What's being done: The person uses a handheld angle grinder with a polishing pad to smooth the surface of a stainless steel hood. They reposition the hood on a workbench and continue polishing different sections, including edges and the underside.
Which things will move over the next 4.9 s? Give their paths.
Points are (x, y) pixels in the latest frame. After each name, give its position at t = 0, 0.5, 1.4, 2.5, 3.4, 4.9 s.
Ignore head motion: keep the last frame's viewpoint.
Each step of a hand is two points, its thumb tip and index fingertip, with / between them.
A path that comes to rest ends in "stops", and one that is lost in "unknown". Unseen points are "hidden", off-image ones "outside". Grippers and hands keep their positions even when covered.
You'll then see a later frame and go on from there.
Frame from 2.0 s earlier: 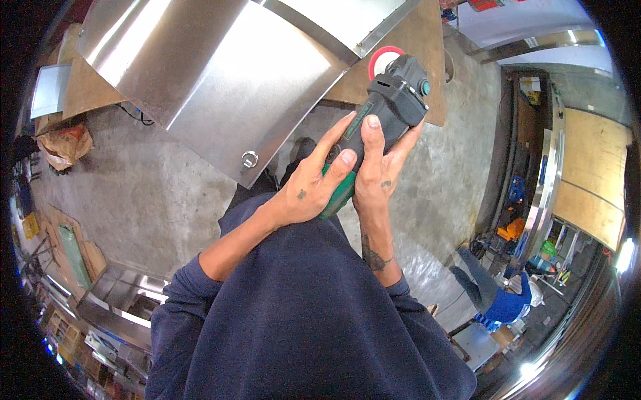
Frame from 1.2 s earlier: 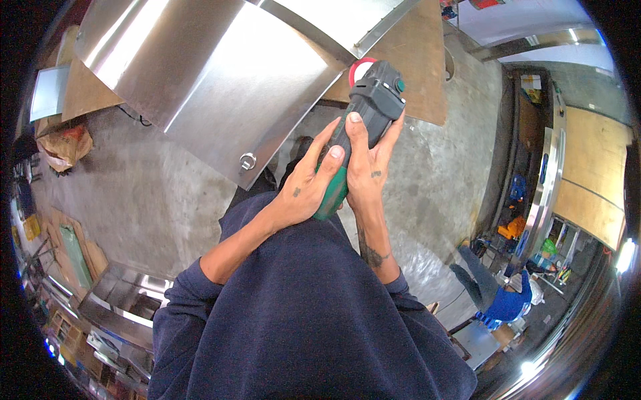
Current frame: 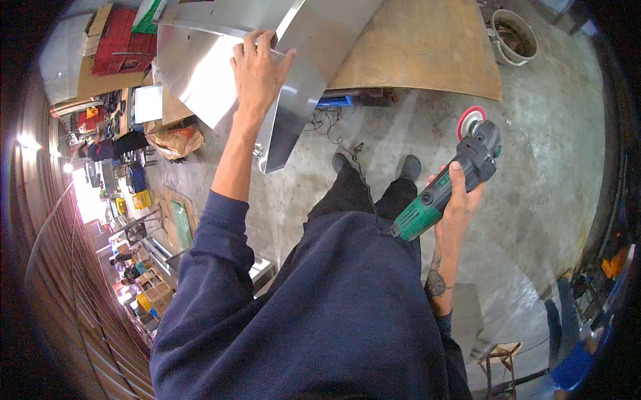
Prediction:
green and black angle grinder: (453, 178) (446, 158) (410, 92) (367, 66) (363, 66) (358, 67)
stainless steel hood: (235, 55) (249, 80) (282, 50) (277, 60) stops
left hand: (296, 51)/(275, 34) (416, 225)/(407, 166) (279, 152)/(288, 137) (259, 149)/(260, 136) (257, 148)/(259, 134) (255, 145)/(258, 131)
right hand: (455, 162)/(464, 159) (437, 145)/(446, 137) (395, 99)/(407, 78) (345, 73)/(365, 53) (340, 72)/(364, 53) (338, 77)/(359, 55)

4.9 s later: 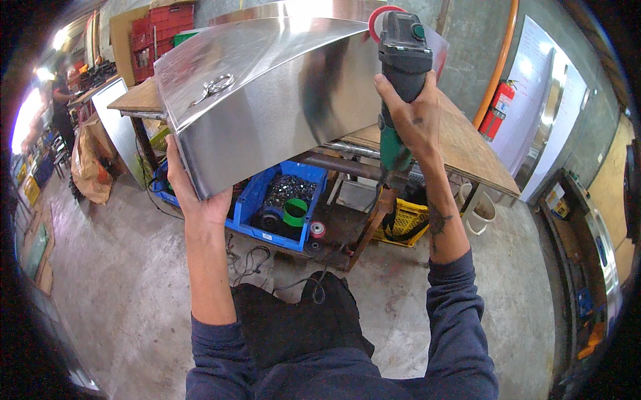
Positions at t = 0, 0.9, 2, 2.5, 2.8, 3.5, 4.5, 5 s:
green and black angle grinder: (403, 82) (396, 84) (381, 96) (371, 95) (366, 97) (351, 108) (324, 123) (303, 134)
stainless steel hood: (275, 85) (275, 82) (270, 86) (265, 79) (266, 79) (264, 79) (255, 76) (249, 75)
left hand: (170, 137)/(192, 122) (173, 133)/(195, 117) (175, 135)/(197, 120) (175, 129)/(201, 113) (175, 128)/(202, 111) (175, 126)/(208, 109) stops
right hand: (378, 79)/(405, 75) (370, 85)/(397, 78) (350, 101)/(381, 89) (340, 106)/(374, 87) (334, 112)/(366, 90) (320, 131)/(354, 103) (290, 155)/(329, 112) (272, 175)/(312, 122)

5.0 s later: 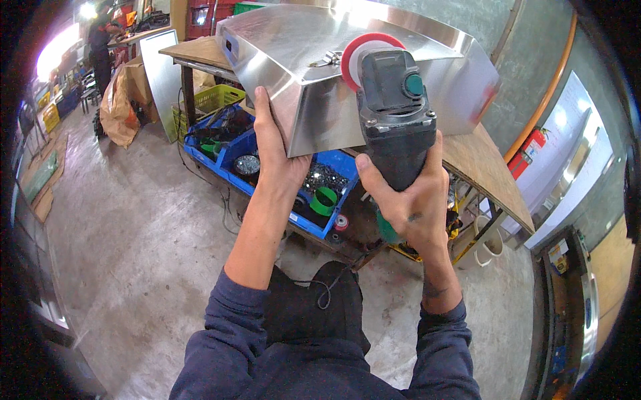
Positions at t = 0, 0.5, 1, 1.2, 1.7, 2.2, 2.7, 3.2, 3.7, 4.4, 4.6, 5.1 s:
green and black angle grinder: (396, 135) (368, 149) (383, 155) (463, 133) (475, 112) (471, 105) (472, 105) (467, 109) (455, 110) (426, 119) (392, 131) (185, 207)
left hand: (259, 88)/(293, 80) (261, 88)/(295, 81) (249, 91)/(284, 82) (253, 87)/(283, 81) (256, 92)/(277, 81) (251, 93)/(274, 83) (255, 91)/(276, 82) (254, 91)/(278, 81) (253, 90)/(280, 81) (257, 87)/(289, 80) (254, 88)/(289, 79) (269, 268)/(245, 231)
right hand: (361, 162)/(403, 127) (338, 178)/(383, 137) (342, 189)/(387, 147) (430, 140)/(448, 125) (463, 100)/(477, 106) (455, 92)/(473, 99) (456, 94)/(473, 101) (450, 99)/(467, 103) (433, 109)/(455, 107) (396, 134)/(430, 118) (360, 154)/(405, 124) (198, 250)/(216, 178)

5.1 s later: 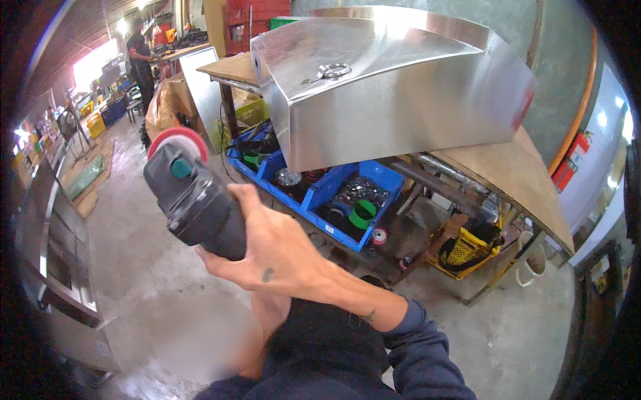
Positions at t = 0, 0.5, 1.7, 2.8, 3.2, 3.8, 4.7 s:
green and black angle grinder: (208, 215) (180, 207) (218, 33) hidden hidden (313, 56) (265, 90)
left hand: (285, 277)/(269, 241) (251, 303)/(205, 277) (103, 195)/(149, 66) (233, 104)/(259, 71) (217, 88)/(229, 63) (179, 123)/(240, 85) (132, 183)/(144, 184)
right hand: (212, 253)/(233, 192) (169, 208)/(194, 185) (220, 10)/(211, 48) (269, 59)/(279, 73) (239, 60)/(248, 69) (299, 54)/(333, 71) (248, 92)/(284, 90)

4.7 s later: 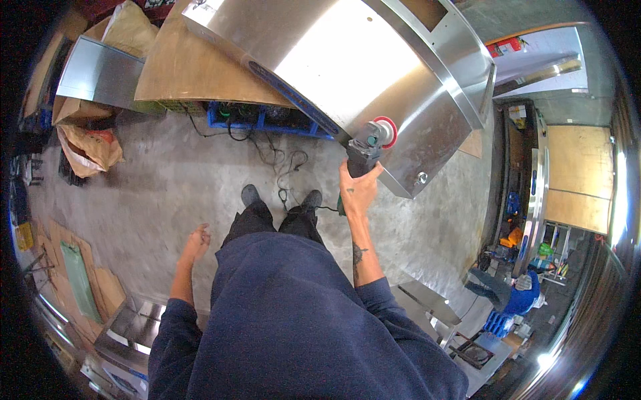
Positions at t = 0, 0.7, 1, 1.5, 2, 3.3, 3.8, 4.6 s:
green and black angle grinder: (363, 160) (400, 102) (381, 68) outside (244, 5) (388, 156) (452, 240) (473, 193)
left hand: (206, 236)/(208, 224) (198, 221)/(198, 210) (196, 208)/(195, 199) (197, 212)/(196, 205) (169, 162)/(171, 160) (346, 191)/(354, 183) (418, 261)/(424, 238) (451, 209)/(450, 191)
right hand: (346, 161)/(375, 159) (387, 88)/(416, 102) (367, 58)/(394, 69) outside (229, 13)/(257, 6) (393, 154)/(378, 148) (455, 238)/(450, 236) (471, 191)/(460, 185)

